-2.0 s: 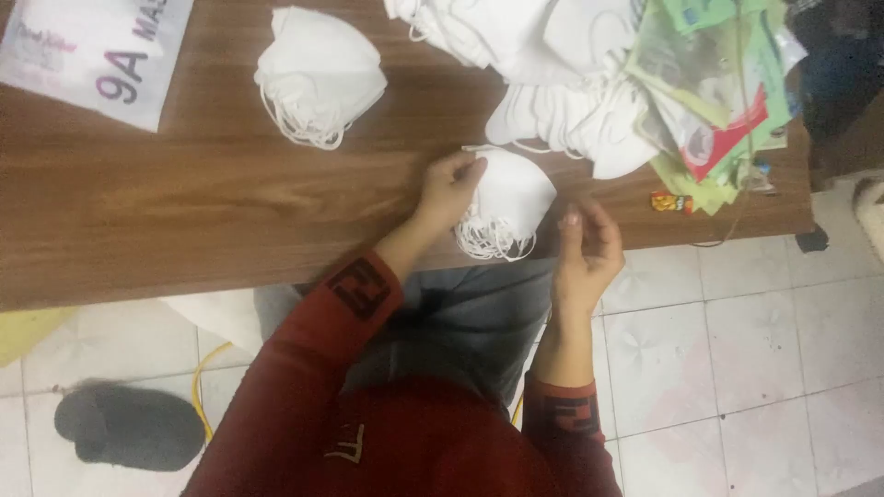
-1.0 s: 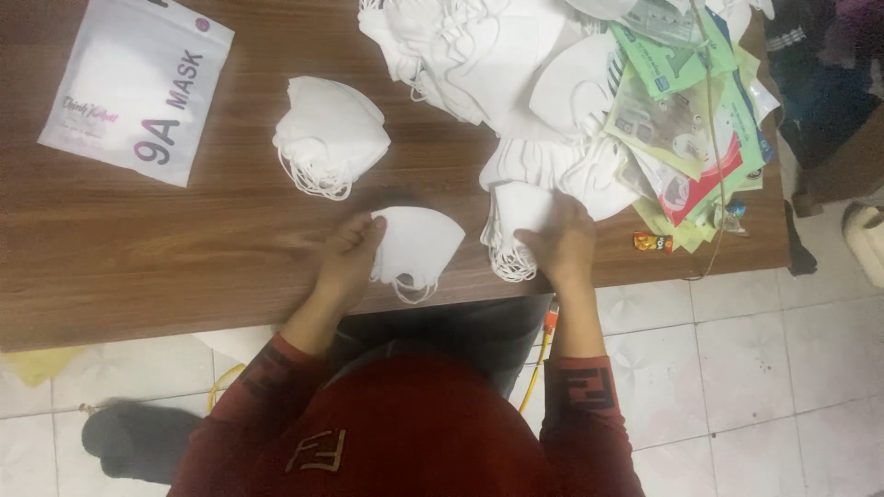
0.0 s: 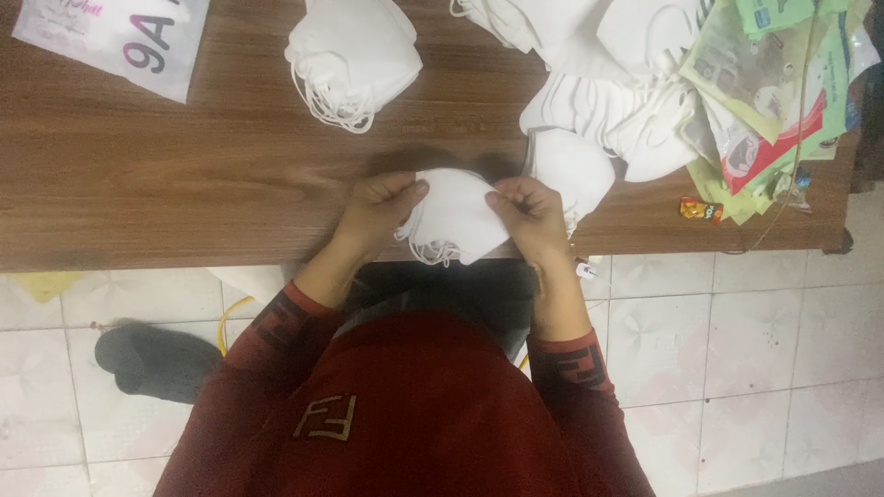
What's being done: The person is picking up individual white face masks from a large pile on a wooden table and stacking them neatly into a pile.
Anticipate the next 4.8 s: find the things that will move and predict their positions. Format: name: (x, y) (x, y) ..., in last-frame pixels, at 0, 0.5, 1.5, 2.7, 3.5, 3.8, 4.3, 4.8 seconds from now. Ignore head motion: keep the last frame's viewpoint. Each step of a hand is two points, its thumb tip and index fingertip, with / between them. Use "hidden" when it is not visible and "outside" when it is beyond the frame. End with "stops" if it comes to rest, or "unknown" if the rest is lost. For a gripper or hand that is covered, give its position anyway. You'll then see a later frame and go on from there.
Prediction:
white face mask: hidden hidden (560, 179) (462, 214) hidden hidden hidden hidden
white face mask: hidden hidden hidden hidden (560, 177) (520, 206) (463, 212) hidden
right hand: (492, 194)/(494, 191) (564, 166)/(585, 143) (583, 174)/(599, 154) (486, 192)/(488, 186) (586, 163)/(594, 156) (542, 180)/(548, 171) (471, 186)/(477, 184) (546, 164)/(549, 152)

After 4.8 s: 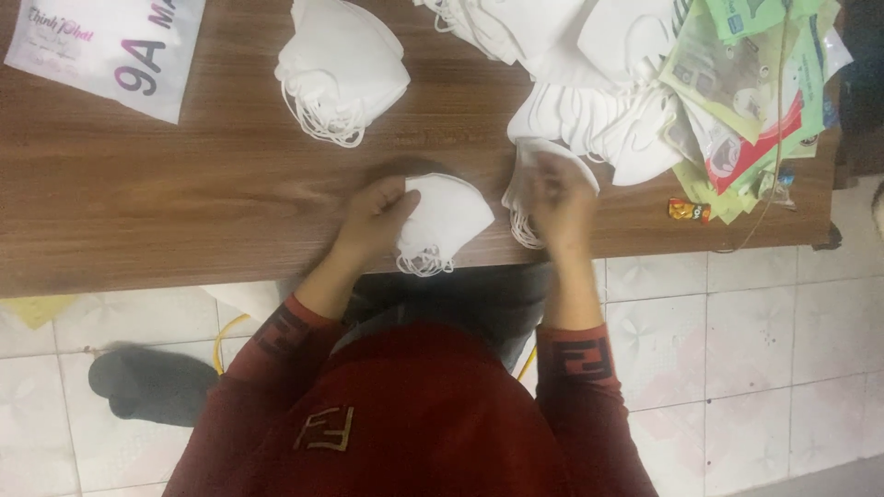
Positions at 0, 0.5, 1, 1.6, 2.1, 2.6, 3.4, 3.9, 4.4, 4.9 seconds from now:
white face mask: hidden (544, 182) (522, 205) hidden hidden hidden hidden hidden hidden hidden
white face mask: hidden hidden hidden hidden (543, 182) (534, 215) (461, 231) hidden hidden hidden
white face mask: hidden hidden hidden hidden hidden hidden hidden hidden (543, 185) (563, 185)
left hand: (415, 191)/(418, 186) (414, 198)/(407, 160) (419, 186)/(428, 178) (428, 192)/(430, 193) (424, 190)/(426, 194) (418, 188)/(423, 193) (433, 198)/(440, 203) (422, 193)/(430, 199) stops
right hand: (533, 171)/(536, 158) (550, 182)/(570, 156) (550, 184)/(555, 175) (496, 190)/(500, 182) (554, 188)/(568, 164) (545, 205)/(557, 192) (470, 216)/(474, 212) (552, 179)/(571, 163) (555, 188)/(575, 164) (589, 181)/(598, 174)

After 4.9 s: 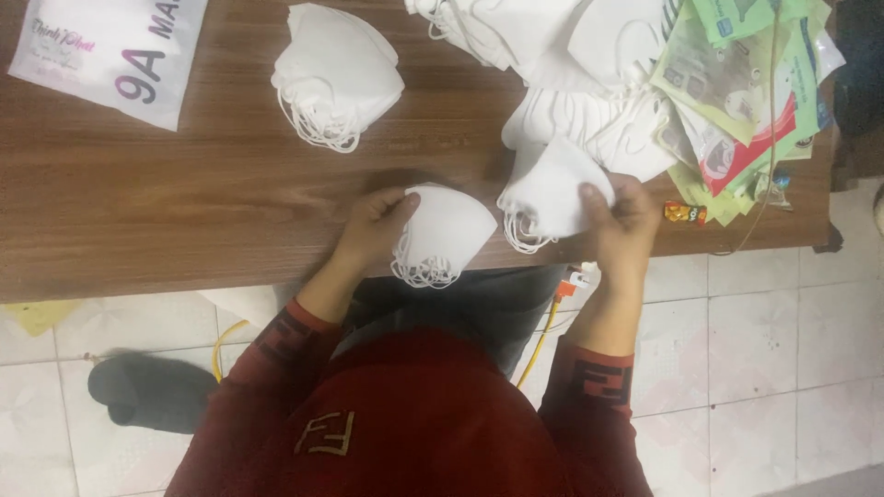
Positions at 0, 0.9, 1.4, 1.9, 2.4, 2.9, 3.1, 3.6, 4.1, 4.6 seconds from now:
white face mask: (558, 189) (454, 232) hidden hidden hidden hidden hidden hidden hidden hidden
white face mask: hidden hidden hidden hidden hidden hidden hidden (540, 188) (532, 223) (460, 238)
right hand: (583, 184)/(592, 178) (463, 217)/(469, 210) (548, 195)/(576, 163) (553, 193)/(574, 169) (556, 194)/(575, 171) (559, 185)/(573, 154) (560, 188)/(572, 151) (559, 189)/(572, 152) (565, 195)/(570, 188) (480, 209)/(480, 205)

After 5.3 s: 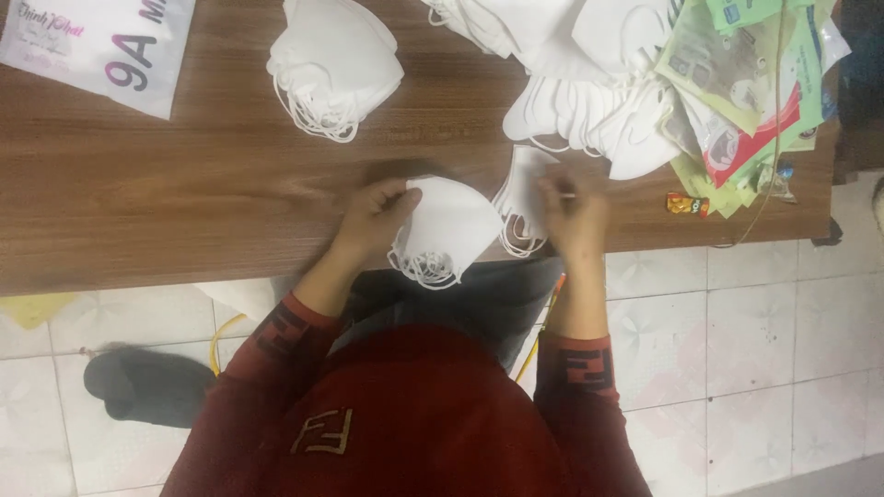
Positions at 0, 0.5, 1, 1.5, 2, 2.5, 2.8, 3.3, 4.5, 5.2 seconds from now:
white face mask: hidden (537, 189) (556, 187) (461, 221) hidden hidden hidden hidden hidden hidden
white face mask: hidden hidden hidden hidden hidden hidden (533, 187) (543, 209) hidden hidden
white face mask: hidden hidden hidden hidden hidden hidden hidden hidden (532, 191) (518, 216)
left hand: (417, 189)/(422, 190) (416, 189)/(422, 188) (412, 182)/(418, 183) (424, 187)/(428, 186) (432, 198)/(437, 193) (419, 190)/(424, 191) (417, 185)/(424, 186) (415, 179)/(420, 183) (425, 185)/(430, 185) (438, 175)/(444, 173)
right hand: (544, 177)/(551, 176) (549, 196)/(575, 181) (605, 183)/(607, 181) (491, 202)/(492, 199) (486, 205)/(485, 200) (545, 182)/(564, 163) (551, 178)/(565, 171) (588, 182)/(588, 180) (552, 182)/(576, 167) (538, 194)/(548, 185)

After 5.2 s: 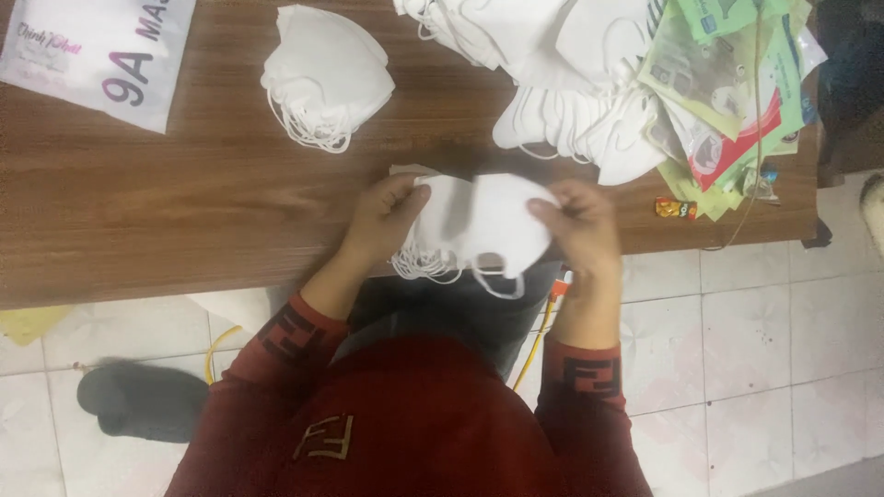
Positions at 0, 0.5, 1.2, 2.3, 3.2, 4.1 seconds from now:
stack of white face masks: (437, 224) (450, 227) (377, 190) (428, 209) stops
white face mask: (508, 222) (464, 224) hidden hidden hidden hidden
left hand: (429, 183)/(435, 181) (424, 192)/(434, 188) (319, 156)/(319, 137) (407, 203)/(408, 175) (406, 181)/(413, 180) (404, 178)/(416, 185)
right hand: (528, 201)/(537, 191) (475, 201)/(481, 199) (434, 196)/(446, 169) (524, 184)/(542, 145) (493, 186)/(503, 181) (518, 185)/(548, 152)

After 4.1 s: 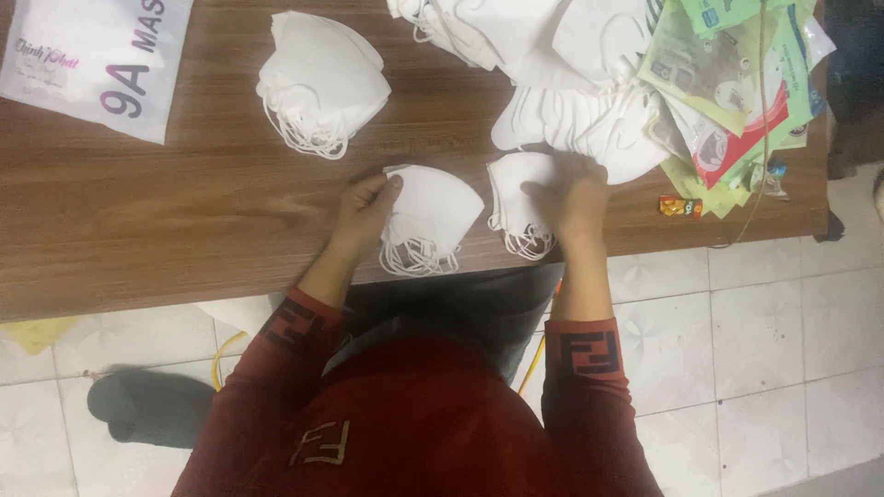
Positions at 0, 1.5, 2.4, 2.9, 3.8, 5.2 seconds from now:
thin bunch of white face masks: (522, 196) (522, 196) (522, 196) (522, 196) (522, 196) (509, 209)
white face mask: hidden hidden (540, 206) (446, 215) hidden hidden
right hand: (516, 184)/(546, 150) (477, 187)/(491, 172) (546, 194)/(562, 182) (452, 193)/(463, 187) (528, 180)/(542, 148) (538, 193)/(548, 173)

